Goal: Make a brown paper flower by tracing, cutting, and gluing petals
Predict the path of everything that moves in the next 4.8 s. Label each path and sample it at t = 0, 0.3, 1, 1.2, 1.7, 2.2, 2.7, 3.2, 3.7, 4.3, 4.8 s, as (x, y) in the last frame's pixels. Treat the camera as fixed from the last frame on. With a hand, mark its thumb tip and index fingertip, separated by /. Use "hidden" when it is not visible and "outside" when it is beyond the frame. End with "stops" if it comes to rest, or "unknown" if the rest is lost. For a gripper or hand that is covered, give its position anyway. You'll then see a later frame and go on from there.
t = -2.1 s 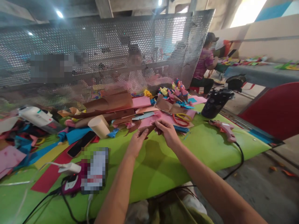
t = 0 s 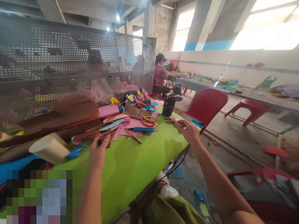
brown paper cone: (104, 139) (104, 140) (109, 139) (110, 139) (111, 139) (111, 139) (112, 140) stops
pink hot glue gun: (178, 123) (178, 123) (151, 124) (142, 129) (138, 132) (138, 132) (137, 133) (137, 133) (131, 136) stops
left hand: (110, 135)/(108, 135) (112, 136)/(109, 135) (114, 137)/(112, 136) (114, 138)/(112, 135) (116, 138)/(114, 136) (116, 138)/(114, 135) (118, 139)/(115, 136) (118, 139)/(115, 136) stops
right hand: (175, 125)/(175, 123) (177, 127)/(180, 125) (149, 133)/(152, 133) (141, 137)/(143, 139) (136, 139)/(140, 142) (136, 138)/(143, 142) (135, 139)/(141, 142) (135, 140)/(141, 143) (130, 144)/(135, 146) stops

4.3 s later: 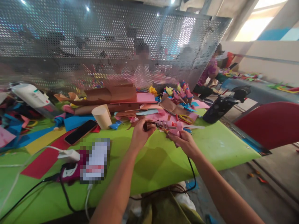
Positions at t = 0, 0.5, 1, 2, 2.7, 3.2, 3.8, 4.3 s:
brown paper cone: (149, 126) (149, 126) (149, 124) (148, 123) (148, 121) (150, 123) (154, 125) (158, 126)
pink hot glue gun: (174, 128) (175, 128) (181, 126) (191, 124) (221, 130) (225, 134) stops
left hand: (155, 128)/(153, 122) (155, 128)/(153, 122) (155, 126)/(151, 120) (154, 125)/(150, 119) (155, 123)/(149, 118) (156, 124)/(151, 120) (159, 126)/(155, 123) (160, 128)/(160, 123)
right hand: (167, 134)/(170, 139) (168, 134)/(171, 139) (174, 131)/(176, 137) (184, 129)/(184, 135) (217, 130)/(219, 138) (200, 127)/(198, 128) (160, 126)/(157, 127) (165, 124)/(162, 127)

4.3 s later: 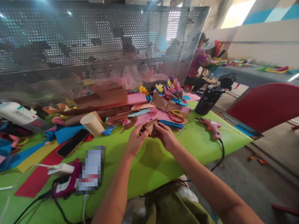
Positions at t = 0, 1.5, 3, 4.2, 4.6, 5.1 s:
brown paper cone: (148, 127) (148, 128) (152, 127) (153, 127) (158, 122) (152, 122)
left hand: (149, 129)/(151, 124) (146, 129)/(147, 125) (151, 131)/(152, 128) (151, 131)/(152, 127) (160, 131)/(161, 130) (153, 127)/(153, 130)
right hand: (154, 124)/(153, 127) (147, 135)/(150, 130) (156, 131)/(153, 132) (157, 130)/(152, 130) (163, 125)/(157, 126) (155, 129)/(151, 130)

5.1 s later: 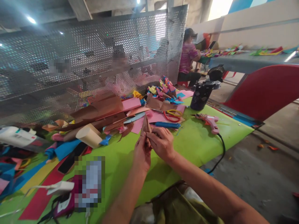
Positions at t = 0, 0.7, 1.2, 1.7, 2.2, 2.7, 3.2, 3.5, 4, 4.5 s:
brown paper cone: (146, 128) (147, 129) (149, 130) (147, 131) (146, 133) (146, 133) (144, 133) (143, 134) (147, 141) (149, 146)
left hand: (146, 133)/(148, 135) (147, 133)/(147, 132) (149, 134)/(149, 132) (150, 134)/(149, 130) (149, 134)/(148, 131) (149, 133)/(146, 133) (146, 134)/(145, 133) (145, 135)/(145, 134) (151, 143)/(151, 140) (152, 146)/(150, 146)
right hand: (149, 134)/(146, 136) (148, 132)/(150, 130) (149, 131)/(153, 132) (150, 130)/(152, 132) (153, 128)/(153, 128) (153, 127)/(154, 128) (153, 126)/(154, 129) (153, 127)/(156, 132) (153, 139)/(157, 141) (155, 147)/(157, 147)

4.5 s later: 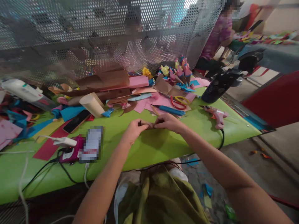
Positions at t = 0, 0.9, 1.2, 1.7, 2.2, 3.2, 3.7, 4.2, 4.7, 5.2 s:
left hand: (150, 126)/(148, 125) (146, 130)/(149, 129) (145, 135)/(151, 130) (147, 136)/(151, 131) (146, 135)/(149, 131) (140, 133)/(144, 130) (142, 134)/(147, 128) (144, 136)/(148, 131) stops
right hand: (153, 127)/(155, 128) (159, 130)/(152, 133) (157, 133)/(152, 132) (158, 133)/(151, 131) (160, 133)/(156, 133) (154, 136)/(149, 134) (159, 131)/(155, 131) stops

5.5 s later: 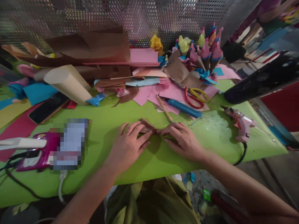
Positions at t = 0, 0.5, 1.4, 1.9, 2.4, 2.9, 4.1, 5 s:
brown paper cone: (149, 126) (150, 127) (149, 127) (146, 126) (147, 125) (147, 121) (146, 121) (139, 121)
left hand: (147, 141)/(151, 133) (145, 141)/(152, 132) (145, 140)/(150, 131) (135, 130)/(137, 128) (138, 127)/(137, 128) (136, 126)/(136, 130) (144, 126)/(141, 132) (136, 124)/(135, 129)
right hand: (166, 137)/(162, 137) (166, 138)/(162, 137) (165, 140)/(160, 137) (162, 140)/(155, 135) (163, 138)/(155, 134) (165, 130)/(163, 121) (146, 128)/(147, 116) (150, 126)/(149, 119)

